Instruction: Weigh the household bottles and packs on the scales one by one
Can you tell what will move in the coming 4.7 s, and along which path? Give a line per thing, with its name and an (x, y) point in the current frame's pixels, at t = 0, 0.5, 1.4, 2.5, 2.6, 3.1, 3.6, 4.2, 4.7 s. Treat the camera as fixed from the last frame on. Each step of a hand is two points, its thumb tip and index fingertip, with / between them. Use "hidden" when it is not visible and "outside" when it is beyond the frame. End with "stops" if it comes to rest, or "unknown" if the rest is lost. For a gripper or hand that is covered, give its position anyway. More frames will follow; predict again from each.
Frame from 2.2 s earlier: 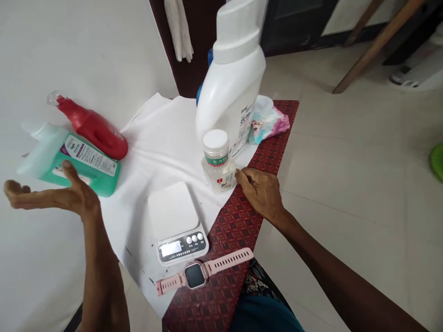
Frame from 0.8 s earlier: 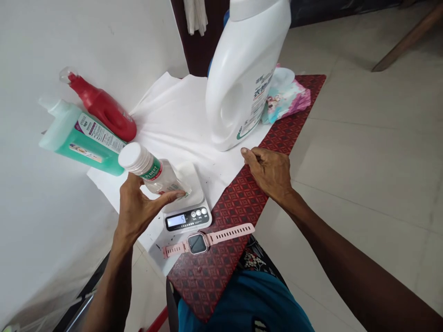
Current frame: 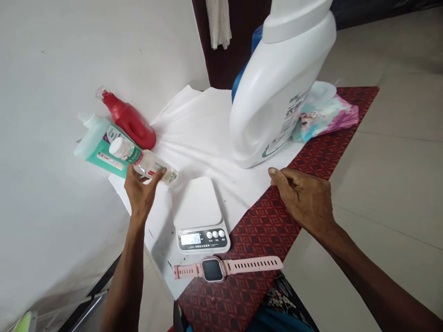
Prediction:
small clear bottle with white cap: (144, 163) (140, 145) (149, 136) stops
large white detergent jug: (278, 88) (278, 88) (277, 84) (154, 174) (153, 174) (147, 168) (151, 141) (146, 129) (147, 112)
left hand: (165, 170)/(147, 166) (152, 149)/(133, 146) (278, 94)/(250, 125) (130, 205)/(126, 225) (130, 209)/(126, 228) (67, 229)/(110, 180) (146, 154)/(139, 174) (141, 125)/(136, 139) (165, 112)/(136, 116)

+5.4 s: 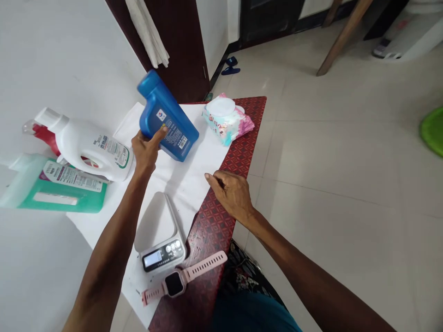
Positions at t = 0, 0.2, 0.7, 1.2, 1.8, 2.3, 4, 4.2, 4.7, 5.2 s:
blue plastic bottle: (168, 120) (126, 144) (104, 209) (120, 209) (116, 207) (64, 214) (79, 190) stops
pink and teal wet wipes pack: (228, 119) (228, 119) (228, 119) (228, 119) (228, 119) (228, 119) (192, 136) (150, 167) (139, 231) (137, 227)
left hand: (166, 127)/(157, 129) (127, 163)/(119, 160) (103, 238)/(92, 230) (121, 246)/(107, 233) (114, 254)/(96, 221) (69, 224)/(55, 224) (194, 131)/(185, 133) (144, 178)/(142, 155) (139, 244)/(127, 204) (140, 249)/(114, 213)
right hand: (206, 174)/(220, 190) (204, 176)/(220, 191) (202, 179)/(219, 194) (201, 179)/(217, 194) (203, 180)/(217, 195) (196, 182)/(215, 196) (206, 178)/(213, 191) (205, 180)/(215, 193) (201, 184)/(214, 194) (200, 183)/(218, 197)

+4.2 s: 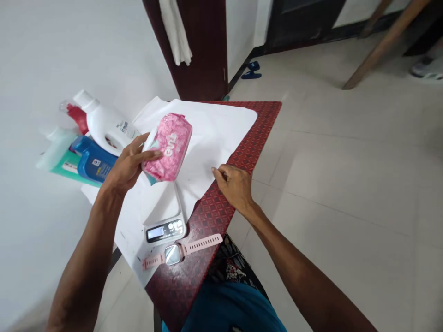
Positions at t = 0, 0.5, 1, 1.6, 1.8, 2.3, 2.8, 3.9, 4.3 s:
blue plastic bottle: (96, 161) (96, 161) (96, 161) (96, 161) (96, 161) (96, 161) (102, 164) (142, 176) (227, 96)
pink and teal wet wipes pack: (167, 148) (149, 203) (148, 200) (153, 140) (151, 136) (143, 138) stops
left hand: (162, 154)/(161, 137) (149, 212)/(141, 180) (149, 217)/(129, 186) (153, 142)/(141, 135) (153, 133)/(141, 126) (137, 145)/(120, 136) (109, 169)/(100, 171) (140, 199)/(134, 195) (122, 216)/(103, 188)

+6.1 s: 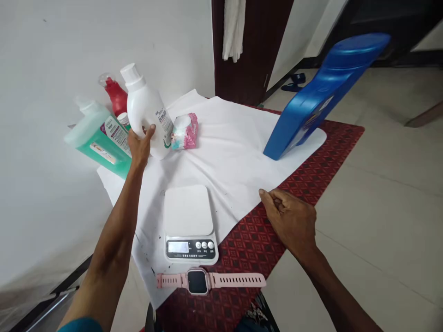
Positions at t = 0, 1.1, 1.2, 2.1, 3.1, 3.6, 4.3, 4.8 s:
large white detergent jug: hidden (117, 198) (141, 202) (146, 187) (327, 58) (238, 144) stops
translucent jug of green liquid: (99, 139) (99, 139) (99, 139) (99, 139) (99, 139) (99, 139) (102, 141) (91, 165)
pink smartwatch: (197, 281) (197, 281) (197, 281) (196, 281) hidden hidden (167, 277) (180, 313)
right hand: (262, 190)/(274, 211) (258, 190)/(270, 209) (259, 191)/(271, 209) (197, 293)/(200, 278) unknown

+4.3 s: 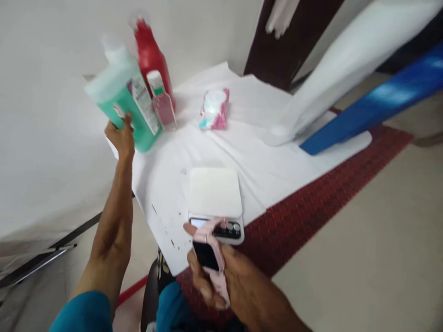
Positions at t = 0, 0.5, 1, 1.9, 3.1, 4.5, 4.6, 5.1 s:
translucent jug of green liquid: (126, 100) (120, 124) (189, 121) (200, 140) (281, 57) (297, 65) stops
pink smartwatch: (207, 255) (234, 295) outside outside hidden outside (188, 291) (201, 267)
left hand: (128, 110)/(127, 122) (93, 130)/(108, 164) (173, 163)/(152, 189) (126, 190)/(145, 192) (287, 14)/(252, 79) (257, 74)/(235, 104) (225, 81)/(213, 100) (182, 149)/(176, 151)

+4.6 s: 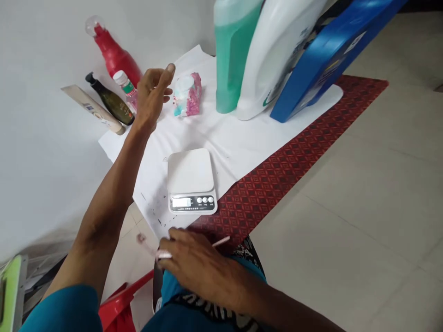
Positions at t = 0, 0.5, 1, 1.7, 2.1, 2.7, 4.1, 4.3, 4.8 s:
small clear bottle with white cap: (129, 91) (129, 91) (129, 91) (135, 99) (135, 109) (177, 138) (269, 92) (266, 94) (266, 94)
pink smartwatch: (166, 255) (182, 237) stops
white digital kitchen scale: (192, 181) (192, 181) (190, 169) stops
left hand: (168, 71)/(165, 90) (146, 138)/(146, 142) (161, 157)/(164, 160) (149, 105)/(130, 100) (150, 118)/(137, 112) (193, 155)/(175, 133) (276, 119)/(251, 99) (246, 113)/(222, 100) (195, 109)/(168, 91)
right hand: (160, 268)/(165, 274) (176, 239)/(182, 227) (183, 221)/(184, 203) (219, 191)/(226, 207) (223, 189)/(229, 209) (223, 191)/(228, 210) (226, 193)/(232, 213) (225, 193)/(233, 215) (226, 189)/(232, 210)

